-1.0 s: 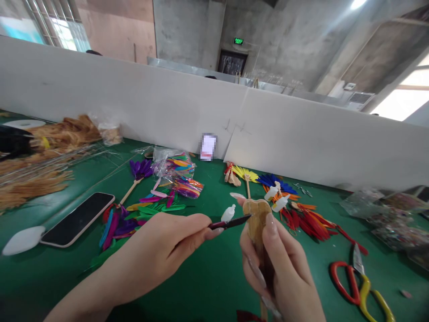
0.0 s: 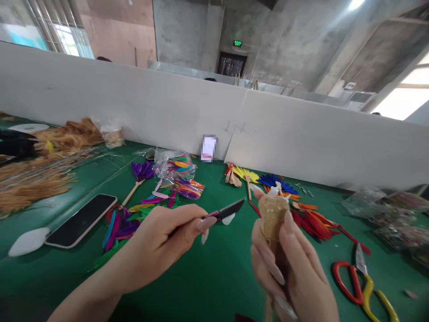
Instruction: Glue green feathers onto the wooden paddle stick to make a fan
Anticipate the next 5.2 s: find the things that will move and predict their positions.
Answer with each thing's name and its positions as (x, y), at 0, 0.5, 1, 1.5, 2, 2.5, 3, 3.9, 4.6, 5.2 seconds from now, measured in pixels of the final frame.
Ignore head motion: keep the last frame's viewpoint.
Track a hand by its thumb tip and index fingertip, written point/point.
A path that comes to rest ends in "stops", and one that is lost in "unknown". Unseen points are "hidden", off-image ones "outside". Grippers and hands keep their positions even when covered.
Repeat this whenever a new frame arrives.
wooden paddle stick with red tassel: (272, 224) (264, 223) (263, 223) (263, 224) (262, 224) (273, 268) outside outside outside outside
dark red and black tweezers: (219, 215) (230, 228) (233, 224) (233, 222) (230, 226) (194, 204) (200, 224) (200, 228) (183, 250) (183, 250)
left hand: (205, 222)/(206, 243) (216, 233)/(206, 256) (222, 230)/(217, 254) (222, 226)/(219, 249) (217, 232)/(207, 254) (195, 212)/(189, 225) (197, 231)/(198, 227) (198, 229)/(198, 225) outside/(235, 300) outside/(245, 297)
right hand: (275, 215)/(251, 214) (270, 214)/(249, 228) (269, 215)/(252, 246) (269, 212)/(245, 227) (270, 217)/(250, 233) (280, 255)/(255, 249) outside (247, 291)/(235, 312) outside outside/(212, 317)

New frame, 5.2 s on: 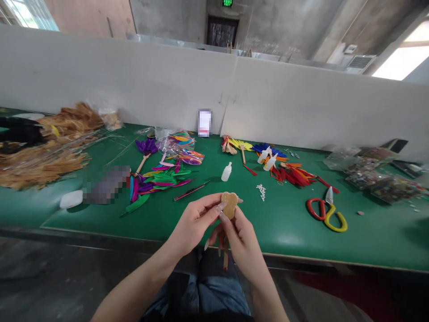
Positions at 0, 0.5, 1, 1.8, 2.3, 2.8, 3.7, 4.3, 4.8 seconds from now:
wooden paddle stick with red tassel: (229, 210) (230, 209) (230, 204) (230, 205) (228, 205) (226, 210) (225, 209) (219, 205) (218, 204)
left hand: (226, 206)/(234, 195) (228, 201)/(233, 194) (227, 200)/(233, 188) (228, 200)/(235, 192) (226, 191)/(235, 196) (228, 194)/(229, 205) (226, 196)/(227, 204) (226, 190)/(218, 200) (223, 194)/(217, 199)
right hand: (219, 213)/(214, 207) (220, 211)/(216, 209) (221, 208)/(219, 195) (222, 212)/(220, 193) (221, 211)/(214, 202) (217, 212)/(212, 212) (216, 209)/(212, 221) (211, 207)/(209, 221) (210, 205)/(209, 216)

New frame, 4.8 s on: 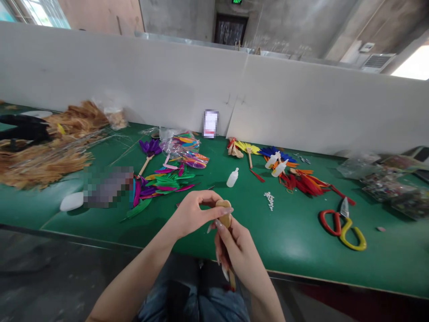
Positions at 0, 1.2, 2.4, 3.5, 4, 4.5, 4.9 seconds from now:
wooden paddle stick with red tassel: (225, 219) (225, 227) (230, 212) (227, 209) (231, 215) (236, 220) (240, 221)
dark red and black tweezers: (180, 204) (180, 204) (189, 193) (201, 213) (202, 218) (203, 222) (204, 221)
left hand: (231, 210)/(224, 213) (237, 219)/(224, 220) (187, 198)/(188, 197) (192, 217)/(203, 209) (188, 222)/(201, 212) stops
right hand: (216, 220)/(214, 232) (215, 230)/(218, 244) (235, 200)/(224, 228) (221, 204)/(221, 194) (221, 211)/(223, 200) (223, 217)/(225, 223) (223, 217)/(226, 224)

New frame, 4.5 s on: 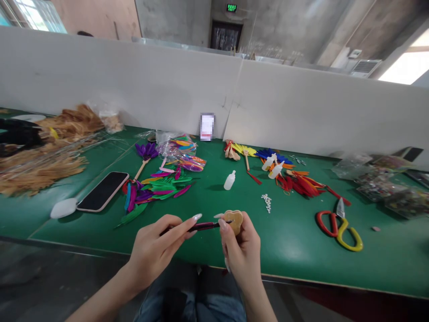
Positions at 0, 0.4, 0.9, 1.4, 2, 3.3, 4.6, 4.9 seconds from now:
wooden paddle stick with red tassel: (233, 224) (237, 225) (238, 226) (237, 229) (239, 230) (242, 228) (228, 220) (226, 213)
dark red and black tweezers: (200, 226) (200, 226) (207, 228) (208, 230) (209, 231) (210, 227) (198, 210) (195, 215)
left hand: (185, 231)/(196, 220) (186, 230)/(197, 219) (189, 232)/(204, 219) (190, 233)/(205, 221) (189, 234)/(203, 222) (193, 230)/(205, 219) (184, 219)/(193, 212) (181, 223)/(190, 215)
right hand: (220, 222)/(222, 228) (220, 221)/(223, 228) (229, 226)/(226, 206) (227, 230)/(224, 211) (224, 228)/(219, 225) (227, 223)/(223, 231) (226, 203)/(218, 200) (223, 207)/(216, 198)

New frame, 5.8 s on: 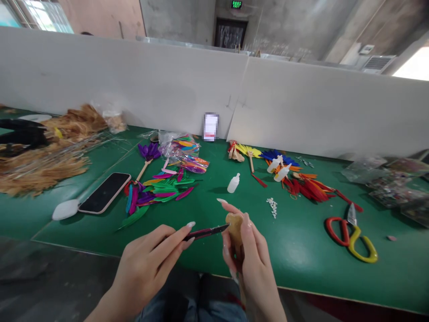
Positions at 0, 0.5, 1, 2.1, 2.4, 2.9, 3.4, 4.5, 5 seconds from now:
wooden paddle stick with red tassel: (235, 233) (236, 234) (226, 234) (233, 235) (232, 237) (232, 240) (231, 241) (234, 236) (234, 235)
left hand: (182, 243)/(193, 226) (184, 241)/(195, 228) (183, 242)/(195, 231) (182, 241)/(192, 226) (181, 237)/(191, 226) (182, 237)/(195, 230) (192, 239)/(202, 238) (184, 242)/(195, 232) (184, 240)/(194, 230)
right hand: (243, 216)/(224, 205) (242, 215)/(220, 209) (233, 213)/(214, 209) (235, 216)/(215, 211) (234, 217)/(213, 216) (236, 218)/(212, 223) (236, 218)/(210, 224) (239, 217)/(217, 212) (240, 217)/(219, 212)

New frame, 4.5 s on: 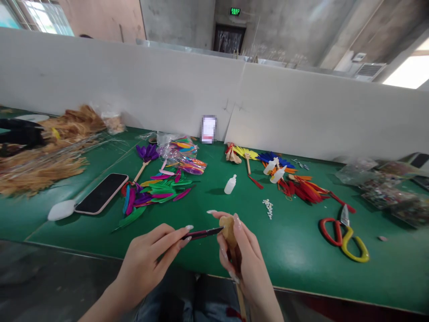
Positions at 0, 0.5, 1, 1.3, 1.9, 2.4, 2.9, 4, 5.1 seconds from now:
wooden paddle stick with red tassel: (229, 234) (229, 233) (228, 230) (229, 232) (228, 227) (225, 221) (228, 226) (226, 227) (221, 221)
left hand: (180, 241)/(191, 231) (180, 239)/(190, 229) (182, 243)/(192, 233) (184, 248)/(194, 235) (187, 243)/(197, 231) (186, 239)/(196, 229) (191, 245)/(199, 237) (190, 243)/(198, 232) (183, 234)/(195, 224)
right hand: (234, 216)/(213, 212) (235, 216)/(215, 211) (234, 213)/(215, 205) (236, 215)/(216, 207) (234, 213)/(220, 204) (233, 210)/(216, 203) (234, 216)/(217, 208) (234, 215)/(220, 210) (220, 220)/(212, 204)

